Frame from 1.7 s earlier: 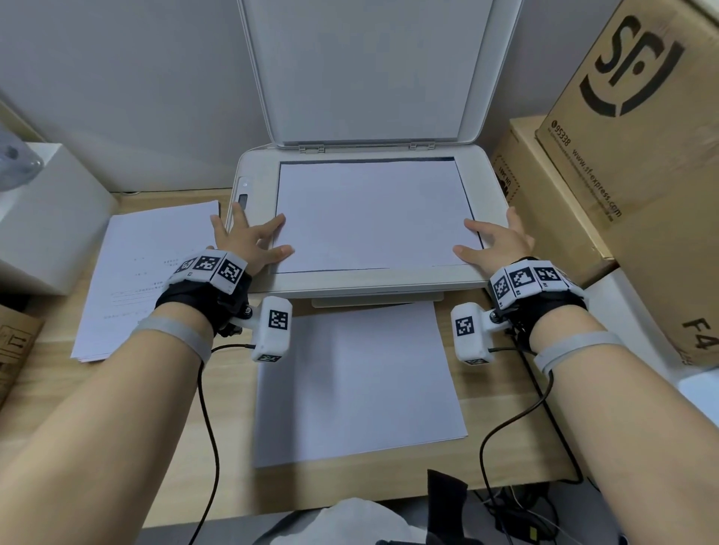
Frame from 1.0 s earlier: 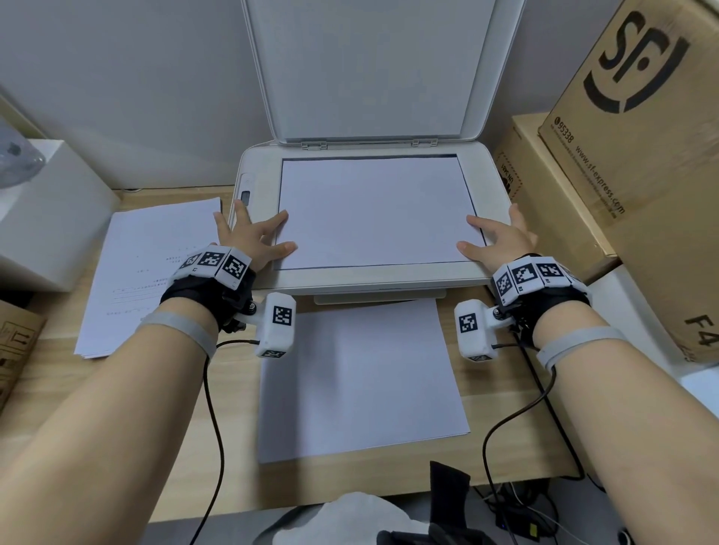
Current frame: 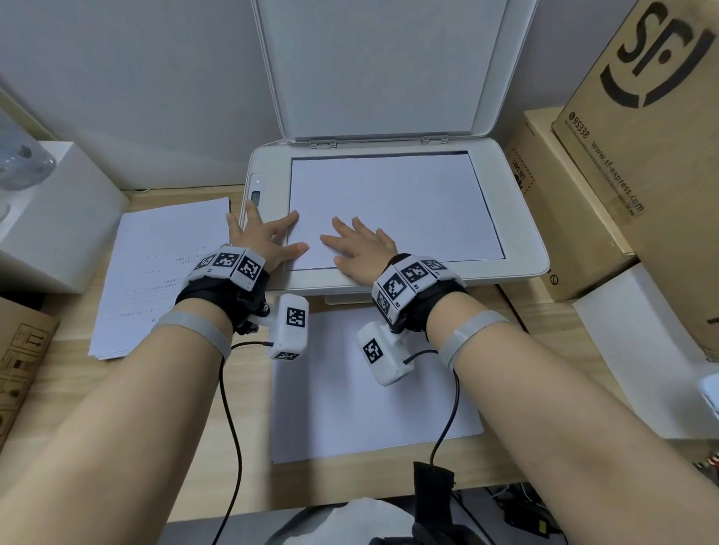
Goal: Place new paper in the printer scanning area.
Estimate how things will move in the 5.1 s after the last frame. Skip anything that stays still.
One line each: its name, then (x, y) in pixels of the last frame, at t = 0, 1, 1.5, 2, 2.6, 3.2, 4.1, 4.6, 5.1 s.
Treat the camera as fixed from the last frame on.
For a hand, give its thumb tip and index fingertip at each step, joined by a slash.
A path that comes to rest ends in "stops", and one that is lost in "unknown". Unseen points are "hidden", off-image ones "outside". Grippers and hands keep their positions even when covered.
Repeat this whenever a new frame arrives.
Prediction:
right hand: (339, 254)/(323, 232) (473, 240)/(480, 211) (472, 241)/(479, 211) (384, 244)/(373, 206) (417, 221)/(439, 201) (408, 188)/(431, 184) (311, 197)/(327, 194) (427, 201)/(441, 198) (403, 231)/(412, 228)

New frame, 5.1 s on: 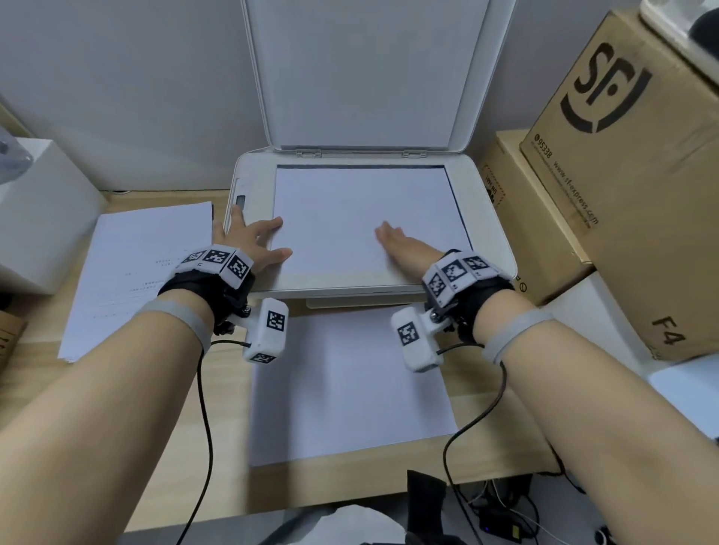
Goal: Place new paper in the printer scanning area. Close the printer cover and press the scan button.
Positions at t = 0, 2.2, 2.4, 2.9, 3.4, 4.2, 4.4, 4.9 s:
white printer lid: (373, 65) (373, 202) (370, 212) stops
white paper sheet: (366, 219) (379, 262) hidden hidden hidden hidden hidden hidden
left hand: (287, 250)/(275, 219) (285, 226)/(275, 215) (294, 244)/(260, 221) (297, 264)/(264, 227) (212, 251)/(221, 214) (238, 232)/(236, 213) (301, 242)/(242, 225) (296, 254)/(224, 225)
right hand: (383, 237)/(391, 235) (492, 226)/(521, 215) (475, 239)/(503, 227) (460, 247)/(492, 234) (448, 239)/(478, 218) (448, 239)/(477, 217) (449, 240)/(475, 213) (443, 247)/(472, 216)

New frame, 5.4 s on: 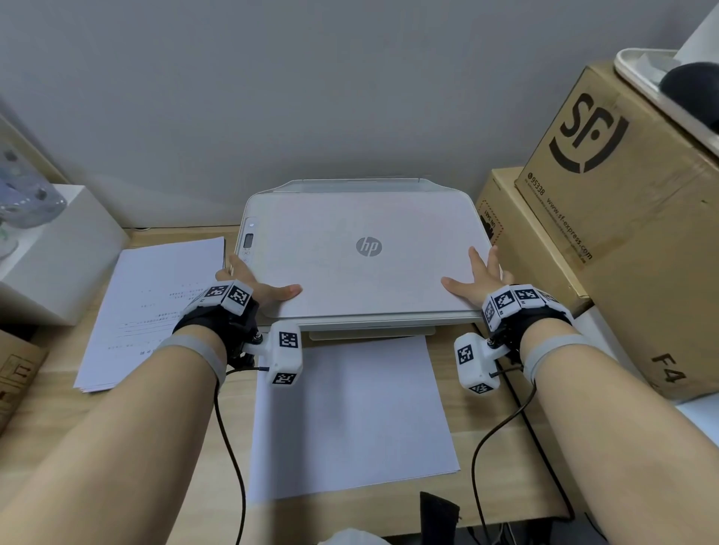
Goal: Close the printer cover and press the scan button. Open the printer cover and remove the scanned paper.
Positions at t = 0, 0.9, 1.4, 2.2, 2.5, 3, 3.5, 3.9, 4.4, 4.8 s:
white printer lid: (370, 249) (370, 249) (370, 249) (370, 249) (370, 249) (370, 249) (369, 250) (371, 232) (384, 144) (375, 106)
left hand: (297, 287)/(230, 259) (296, 287)/(225, 254) (297, 288)/(226, 255) (296, 289)/(226, 255) (296, 288)/(225, 254) (295, 286)/(222, 253) (290, 288)/(261, 269) (257, 247)/(258, 247) (252, 190)/(243, 144) (272, 149)/(256, 101)
right hand: (441, 281)/(470, 250) (441, 282)/(469, 250) (442, 281)/(469, 250) (442, 281)/(469, 251) (441, 280)/(469, 250) (443, 286)/(466, 252) (461, 277)/(490, 259) (497, 236)/(490, 248) (532, 138)/(514, 144) (479, 106)/(489, 104)

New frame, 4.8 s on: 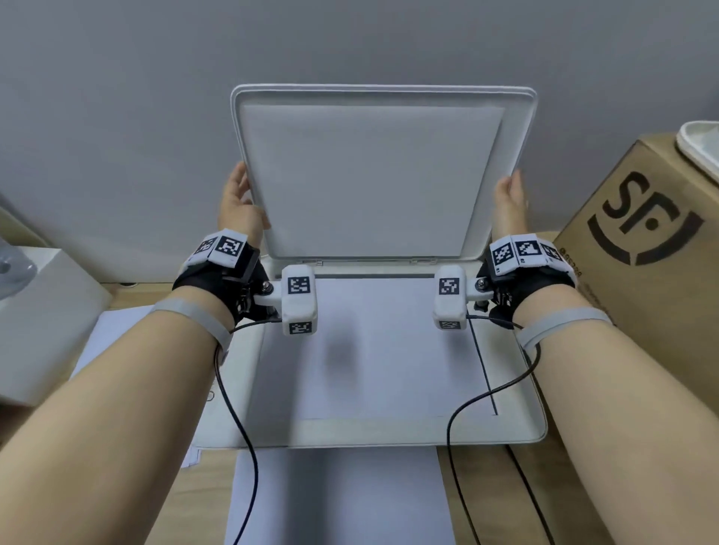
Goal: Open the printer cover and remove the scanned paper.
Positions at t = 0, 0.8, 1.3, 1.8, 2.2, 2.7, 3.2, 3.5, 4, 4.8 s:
white printer lid: (380, 174) (378, 225) stops
white paper sheet: (368, 346) (368, 346) (368, 346) (366, 344) (398, 376) (397, 337) (388, 402) (352, 446) (347, 525) (345, 534)
left hand: (258, 223)/(242, 168) (269, 326)/(252, 280) (292, 385)/(277, 339) (294, 386)/(277, 339) (282, 377)/(232, 334) (326, 407)/(285, 357) (285, 404)/(267, 411) (235, 496)/(240, 502) outside (112, 486)/(97, 486)
right hand: (503, 178)/(515, 171) (447, 319)/(468, 299) (442, 382)/(472, 352) (443, 358)/(461, 338) (469, 398)/(461, 374) (442, 374)/(450, 358) (470, 425)/(477, 411) (444, 490)/(450, 485) (431, 535)/(431, 525) (207, 485)/(208, 467)

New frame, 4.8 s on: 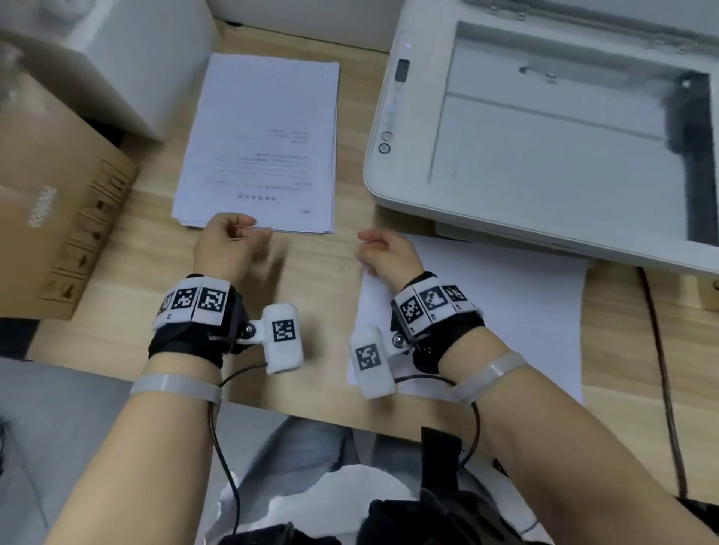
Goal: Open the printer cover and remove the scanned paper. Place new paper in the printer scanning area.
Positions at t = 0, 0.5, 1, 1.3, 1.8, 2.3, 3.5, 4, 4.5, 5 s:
white sheet with printed text: (262, 139) (265, 138) (252, 138) (232, 133) (438, 55) (585, 152) (584, 141) stops
left hand: (267, 229)/(256, 225) (205, 192)/(181, 183) (172, 167)/(162, 189) (178, 98)/(177, 112) (340, 48)/(350, 37) (473, 173)/(484, 131) (464, 161)/(477, 128) (461, 161)/(474, 123) (461, 161)/(472, 120) (460, 161)/(467, 123)
right hand: (354, 253)/(354, 237) (312, 202)/(331, 178) (290, 208)/(317, 171) (233, 210)/(241, 149) (542, 74)/(556, 49) outside (682, 221)/(707, 181) (682, 221)/(707, 181) (682, 221)/(707, 181) (672, 214)/(706, 174)

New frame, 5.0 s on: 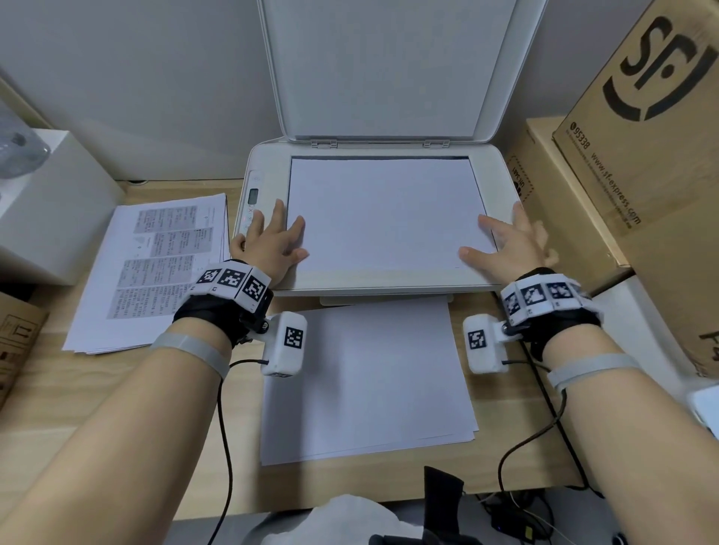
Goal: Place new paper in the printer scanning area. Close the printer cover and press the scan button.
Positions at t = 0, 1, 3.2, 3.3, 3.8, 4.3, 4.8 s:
white printer lid: (395, 64) (395, 64) (395, 64) (395, 64) (395, 64) (405, 24) (407, 102)
left hand: (302, 248)/(304, 220) (303, 248)/(303, 227) (299, 247)/(294, 236) (294, 236)/(295, 231) (296, 16)/(246, 15) (295, 10)/(263, 2) (211, 74)/(239, 83)
right hand: (457, 251)/(471, 219) (300, 224)/(306, 208) (460, 187)/(470, 209) (458, 175)/(467, 201) (520, 14)/(528, 46) outside (615, 49)/(580, 77)

